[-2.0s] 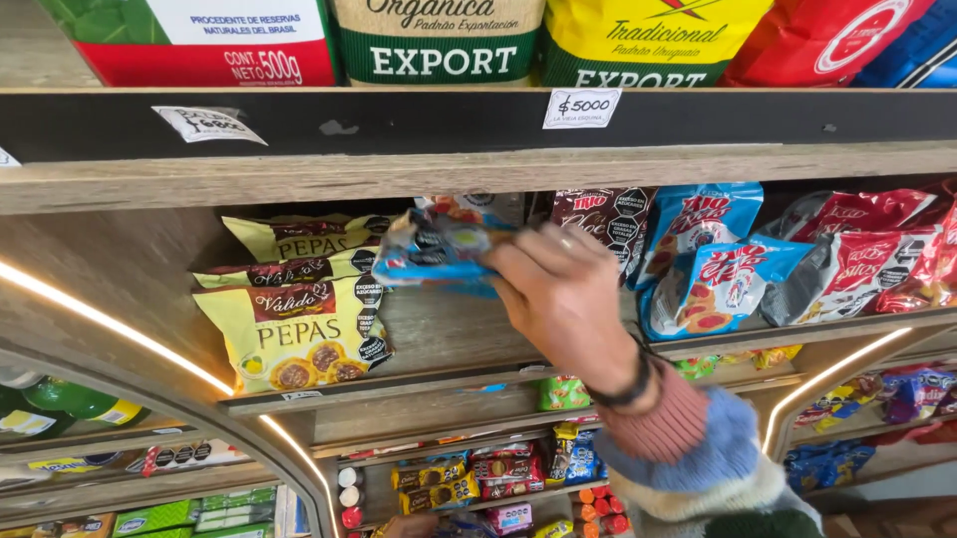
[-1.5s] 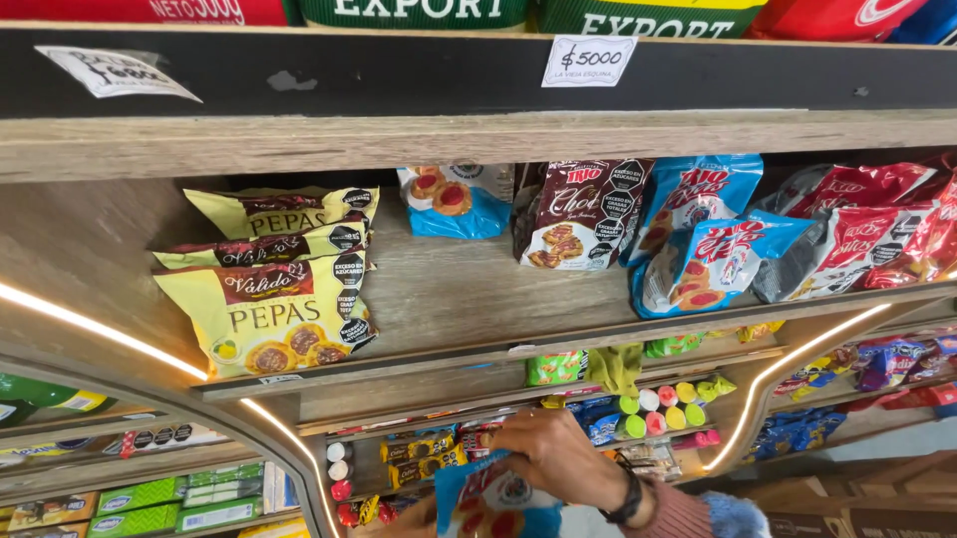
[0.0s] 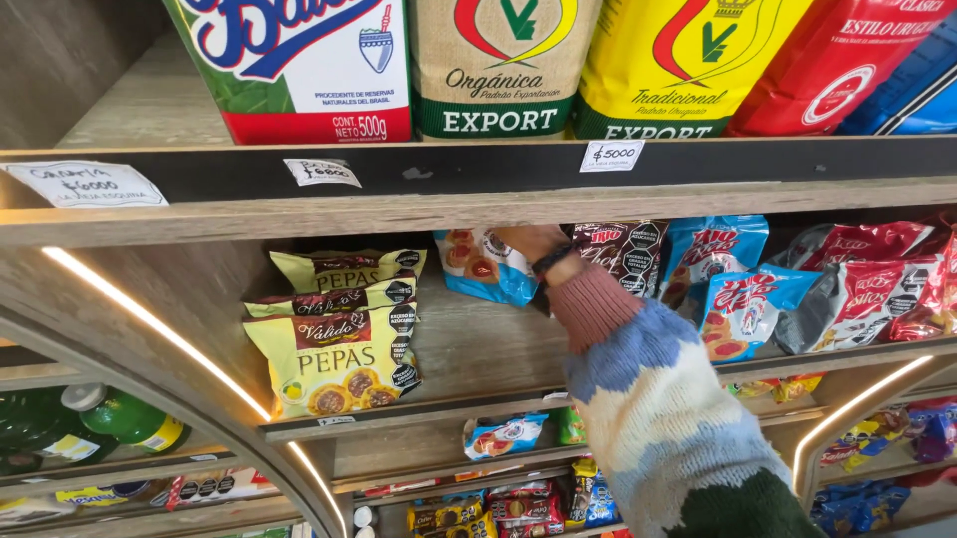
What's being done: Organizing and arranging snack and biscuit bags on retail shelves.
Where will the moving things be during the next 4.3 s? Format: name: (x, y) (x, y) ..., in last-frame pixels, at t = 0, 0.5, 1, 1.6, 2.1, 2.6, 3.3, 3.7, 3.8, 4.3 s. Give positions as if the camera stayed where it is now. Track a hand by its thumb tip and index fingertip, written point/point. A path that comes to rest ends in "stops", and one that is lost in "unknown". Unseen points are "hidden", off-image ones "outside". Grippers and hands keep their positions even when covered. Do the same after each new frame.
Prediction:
blue Trio Pepas biscuit bag: (484, 265) outside outside (588, 509) (639, 503) outside outside outside outside outside
right hand: (454, 212)/(465, 208) (545, 519)/(540, 502) (595, 510)/(568, 482) (591, 498)/(619, 439) unknown

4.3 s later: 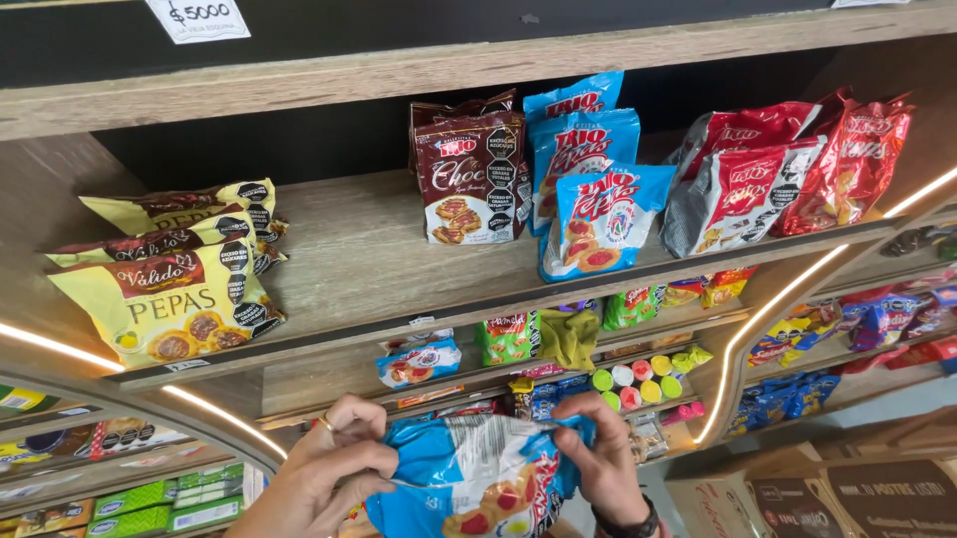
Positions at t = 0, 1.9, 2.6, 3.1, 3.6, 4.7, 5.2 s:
blue Trio Pepas biscuit bag: (476, 478) (419, 513) (435, 482) (445, 468) (468, 460) (432, 336) (387, 335)
left hand: (394, 483)/(394, 479) (356, 515)/(364, 524) (375, 503)/(372, 500) (404, 516)/(415, 514) (412, 458)/(412, 465) (303, 318)/(320, 313) (390, 392)/(402, 363)
right hand: (551, 444)/(553, 429) (483, 511)/(484, 500) (498, 450)/(499, 411) (477, 446)/(471, 426) (471, 431)/(476, 418) (547, 404)/(474, 330) (373, 405)/(432, 270)

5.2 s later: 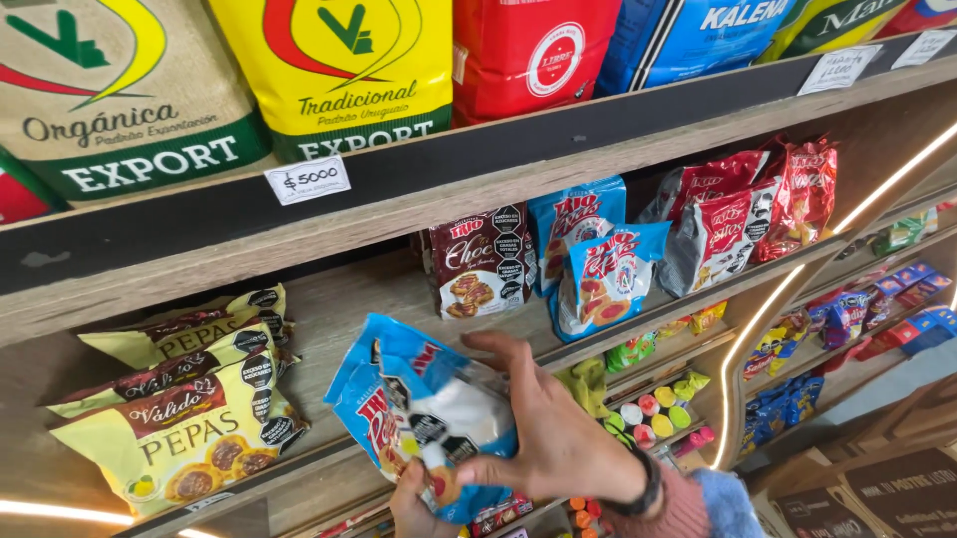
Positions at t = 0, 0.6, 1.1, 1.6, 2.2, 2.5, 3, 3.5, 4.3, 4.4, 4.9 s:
blue Trio Pepas biscuit bag: (423, 412) (426, 414) (444, 326) (449, 337) (453, 339) (445, 344) (458, 338) (475, 322) (455, 324) (456, 345) (400, 342)
left hand: (423, 469)/(426, 435) (413, 436)/(425, 403) (405, 340)/(353, 291) (382, 337)/(380, 336) (406, 358)/(397, 334) (414, 354)/(433, 338) (409, 360)/(414, 314) (467, 289)/(478, 281) (444, 346)/(408, 312) (443, 366)/(413, 326) (399, 364)/(395, 352)
right hand: (454, 495)/(480, 345) (471, 480)/(489, 418) (484, 333)/(482, 317) (506, 346)/(522, 335) (501, 359)/(495, 329) (491, 352)/(477, 332) (491, 345)/(484, 322) (475, 359)/(486, 278) (473, 344)/(468, 313) (473, 360)/(464, 328) (439, 348)/(436, 297)

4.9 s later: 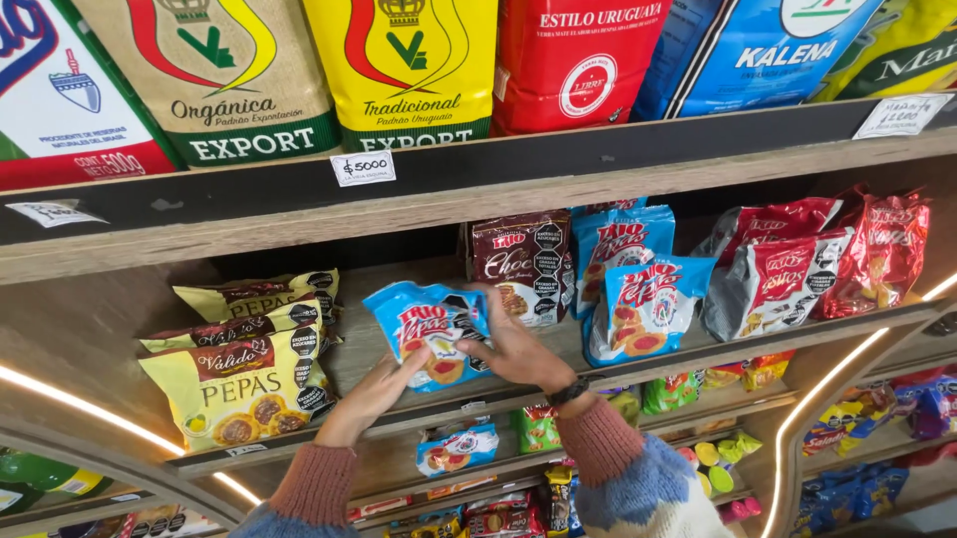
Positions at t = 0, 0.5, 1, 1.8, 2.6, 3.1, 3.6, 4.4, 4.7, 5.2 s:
blue Trio Pepas biscuit bag: (431, 335) (445, 324) (482, 406) (493, 457) hidden hidden (467, 498) (414, 279) (416, 275) (412, 271)
left hand: (426, 355)/(426, 344) (425, 321)/(424, 322) (513, 450)/(452, 365) (456, 461)/(457, 407) unknown
right hand: (465, 346)/(469, 297) (467, 385)/(508, 292) (589, 442)/(532, 350) unknown

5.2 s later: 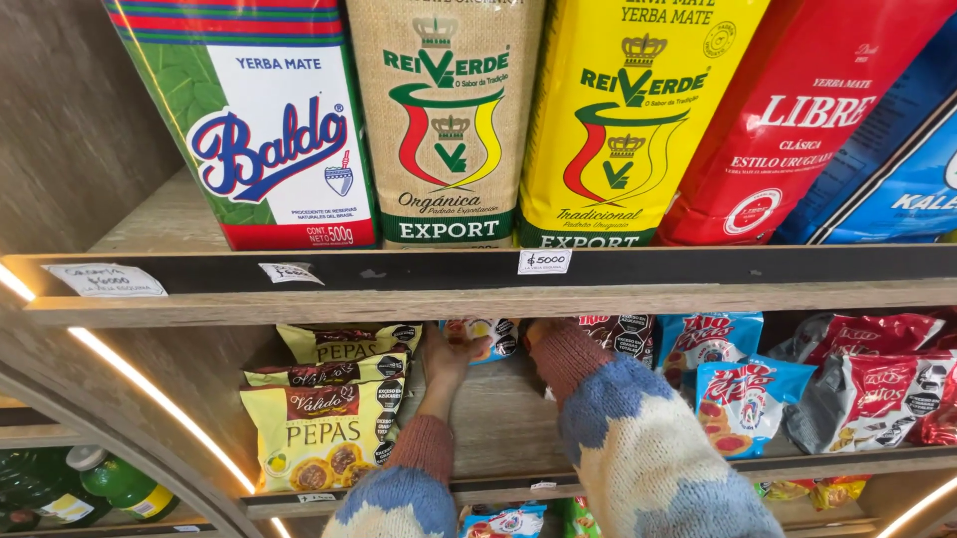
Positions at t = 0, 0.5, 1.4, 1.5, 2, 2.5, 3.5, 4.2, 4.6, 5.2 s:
blue Trio Pepas biscuit bag: (502, 523) (502, 523) (502, 523) (499, 520) outside outside outside outside outside outside
left hand: (491, 345)/(439, 323) (479, 349)/(435, 334) (482, 363)/(434, 341) (505, 426)/(474, 377) outside outside outside outside outside outside
right hand: (485, 303)/(497, 289) (483, 304)/(499, 292) outside outside/(525, 508) outside outside outside outside outside outside

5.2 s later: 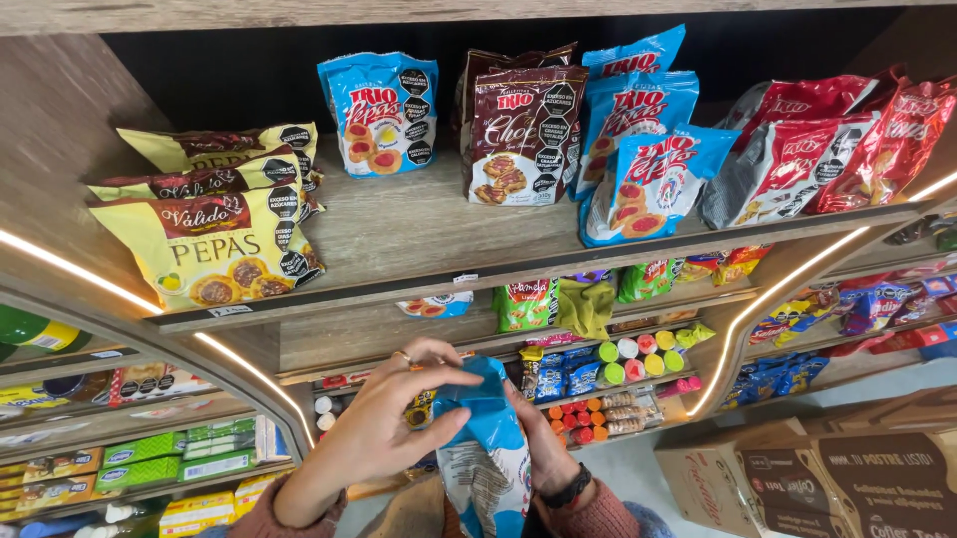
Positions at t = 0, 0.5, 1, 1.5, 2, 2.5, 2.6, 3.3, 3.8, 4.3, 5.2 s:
blue Trio Pepas biscuit bag: (483, 448) (485, 433) (434, 224) (414, 228) (418, 231) (419, 222) (414, 223) (420, 222) (436, 204) (418, 210) (462, 221)
left hand: (457, 412)/(469, 389) (456, 381)/(467, 349) (340, 183)/(342, 187) (340, 206)/(342, 207) (337, 211)/(343, 219) (377, 203)/(369, 211) (375, 197)/(365, 209) (431, 252)/(396, 221) (439, 254)/(394, 178) (431, 241)/(411, 211) (401, 226)/(397, 203)
right hand: (508, 387)/(478, 380) (508, 376)/(473, 376) (528, 233)/(512, 220) (487, 225)/(483, 206) (506, 218)/(503, 208) (429, 239)/(424, 236) (438, 236)/(433, 246) (461, 248)/(470, 226) (461, 180)/(438, 163) (461, 223)/(493, 196) (521, 233)/(514, 211)

